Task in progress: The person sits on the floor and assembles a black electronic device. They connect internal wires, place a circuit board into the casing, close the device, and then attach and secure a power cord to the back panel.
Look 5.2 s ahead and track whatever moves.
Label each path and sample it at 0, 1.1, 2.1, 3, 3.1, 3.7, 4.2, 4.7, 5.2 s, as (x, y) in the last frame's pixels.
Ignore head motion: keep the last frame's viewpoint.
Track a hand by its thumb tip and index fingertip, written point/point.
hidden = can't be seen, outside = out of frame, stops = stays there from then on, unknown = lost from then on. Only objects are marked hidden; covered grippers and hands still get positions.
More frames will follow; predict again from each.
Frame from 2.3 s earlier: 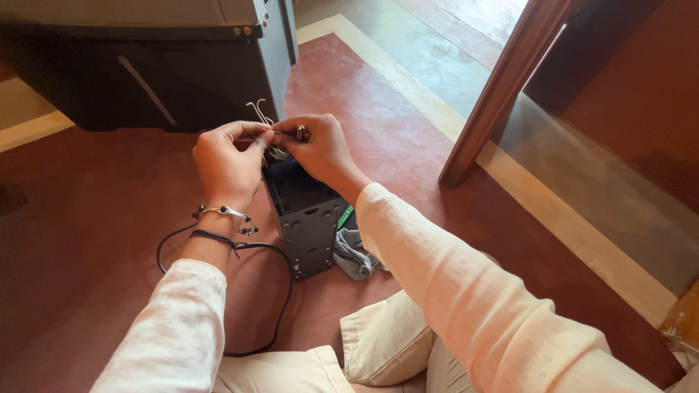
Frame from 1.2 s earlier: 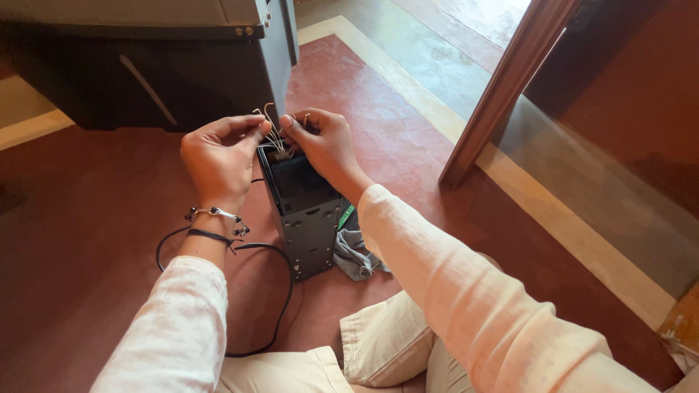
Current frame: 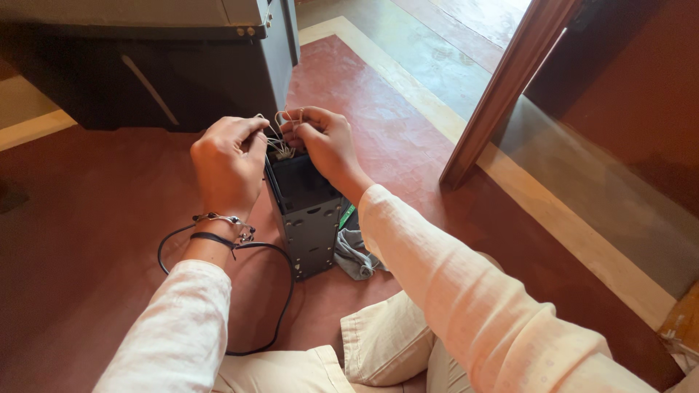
left hand: (260, 129)/(262, 120) (284, 125)/(276, 106) (268, 122)/(264, 113) (272, 119)/(271, 109) (272, 120)/(271, 109) (268, 125)/(273, 114) (293, 158)/(298, 151) (288, 147)/(287, 130) (274, 126)/(271, 121)
right hand: (299, 125)/(286, 115) (291, 125)/(299, 104) (288, 126)/(292, 118) (286, 128)/(291, 118) (286, 128)/(291, 118) (288, 129)/(287, 120) (292, 128)/(294, 122) (290, 127)/(290, 120) (298, 118)/(293, 110)

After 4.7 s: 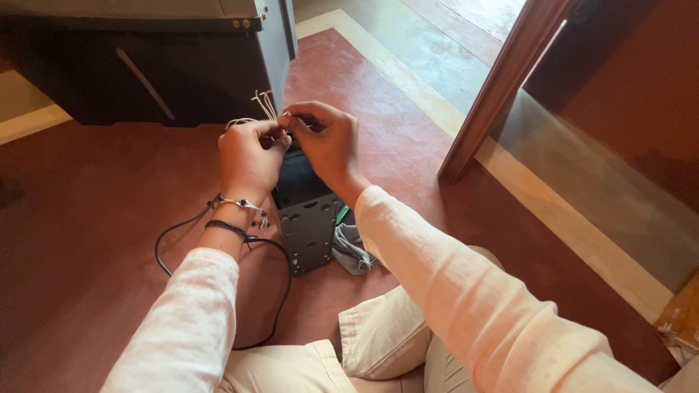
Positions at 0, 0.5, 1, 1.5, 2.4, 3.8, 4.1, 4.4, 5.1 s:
bunch of white wires: (271, 116) (272, 120) (272, 124) (274, 121) (276, 121) (283, 127) (282, 126) (273, 131) (286, 132)
left hand: (286, 138)/(285, 121) (272, 117)/(269, 112) (270, 111)/(267, 103) (273, 114)/(275, 104) (242, 138)/(249, 114) (274, 134)/(270, 126) (265, 114)/(263, 106) (253, 109)/(245, 104) (285, 141)/(281, 140)
right hand: (288, 118)/(288, 111) (296, 109)/(291, 100) (284, 130)/(279, 121) (283, 130)/(280, 121) (318, 126)/(308, 105) (309, 112)/(299, 82) (297, 143)/(279, 118) (294, 144)/(283, 134) (308, 104)/(308, 85)

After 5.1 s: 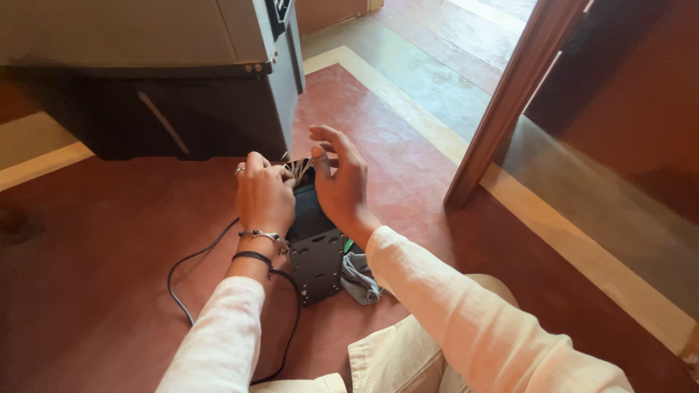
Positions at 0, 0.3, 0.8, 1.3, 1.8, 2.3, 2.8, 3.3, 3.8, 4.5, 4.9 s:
bunch of white wires: (295, 170) (290, 171) (302, 157) stops
grey cloth: (360, 278) (360, 278) (360, 278) (360, 278) (360, 278) (367, 274) (372, 258) (387, 241) (422, 236) (430, 237) (430, 237)
black cover with green circuit board: (351, 246) (351, 246) (351, 246) (351, 246) (351, 246) (351, 246) (351, 246) (351, 246) (400, 211) (408, 202) (408, 202)
left hand: (294, 180)/(291, 180) (276, 169)/(276, 169) (286, 178)/(244, 171) (280, 262)/(277, 261) (310, 291)/(305, 291) (378, 289)/(365, 290) (388, 260)/(367, 243) (395, 234)/(384, 228) (389, 240)/(385, 225) (403, 219)/(401, 202) (411, 199)/(417, 190)
right hand: (316, 147)/(315, 129) (327, 159)/(320, 131) (342, 167)/(338, 152) (360, 218)/(354, 213) (372, 245)/(366, 241) (391, 247)/(386, 243) (391, 248)/(374, 234) (405, 224)/(402, 225) (409, 238)/(404, 228) (415, 212)/(411, 200) (411, 188)/(412, 179)

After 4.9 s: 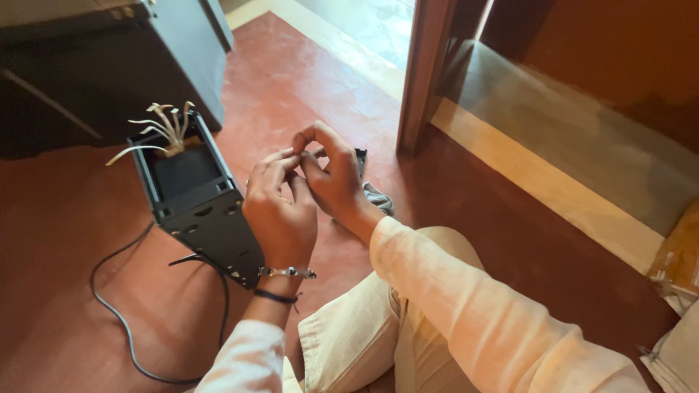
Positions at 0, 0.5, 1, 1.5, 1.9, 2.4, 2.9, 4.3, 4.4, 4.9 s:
black box-shaped electronic device: (197, 202) (197, 202) (208, 202) (278, 181) (282, 177) (276, 189) (251, 204) (222, 242) (221, 242) (215, 246)
left hand: (292, 173)/(296, 160) (173, 227)/(166, 217) (131, 187)/(139, 154) (247, 140)/(223, 115) (292, 203)/(234, 124) (286, 219)/(254, 139) (261, 222)/(231, 160) (232, 256)/(217, 199) (232, 257)/(218, 201) (224, 261)/(215, 203)
right hand: (302, 156)/(298, 145) (205, 219)/(203, 162) (235, 200)/(236, 168) (311, 126)/(297, 124) (337, 115)/(319, 123) (348, 138)/(331, 142) (316, 145)/(305, 151) (293, 186)/(290, 198) (289, 185)/(276, 189) (283, 190)/(266, 182)

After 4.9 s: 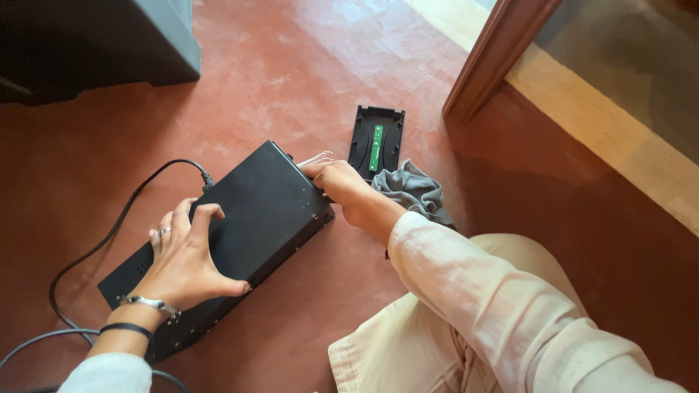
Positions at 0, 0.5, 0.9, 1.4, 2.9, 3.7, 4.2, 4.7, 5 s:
black box-shaped electronic device: (224, 249) (216, 251) (207, 255) (202, 273) (197, 252) (216, 251) (203, 257) stops
black power cord with plug: (66, 270) (66, 270) (66, 270) (66, 270) (66, 270) (66, 270) (66, 270) (123, 364) (70, 329)
left hand: (242, 291)/(220, 212) (240, 309)/(216, 186) (243, 317)/(220, 191) (274, 321)/(233, 219) (236, 261)/(251, 224) (284, 294)/(265, 236) (36, 377)/outside (98, 329)/(121, 339) (70, 318)/(85, 322)
right hand: (312, 187)/(287, 173) (260, 152)/(282, 165) (270, 139)/(278, 165) (319, 154)/(318, 184) (295, 170)/(301, 182) (356, 170)/(353, 168) (189, 318)/(168, 316) (160, 333)/(140, 310) (140, 295)/(134, 290)

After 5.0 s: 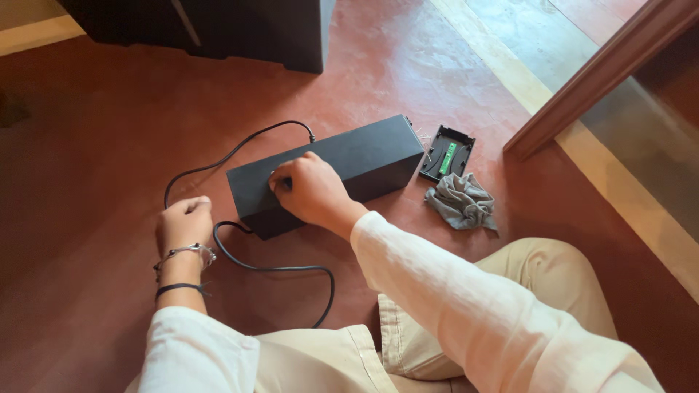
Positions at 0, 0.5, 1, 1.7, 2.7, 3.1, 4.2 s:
black power cord with plug: (191, 213) (177, 203) (175, 200) (232, 156) (215, 181) (214, 183) (219, 144)
left hand: (206, 199)/(208, 209) (233, 182)/(230, 176) (262, 144)/(259, 138) (289, 148)/(271, 134) (291, 157)/(291, 153) (295, 135)/(302, 140) (257, 144)/(252, 136)
right hand: (280, 188)/(274, 185) (298, 144)/(289, 143) (307, 152)/(292, 139) (279, 124)/(267, 99) (317, 173)/(329, 120) (326, 176)/(322, 130) (326, 180)/(320, 141)

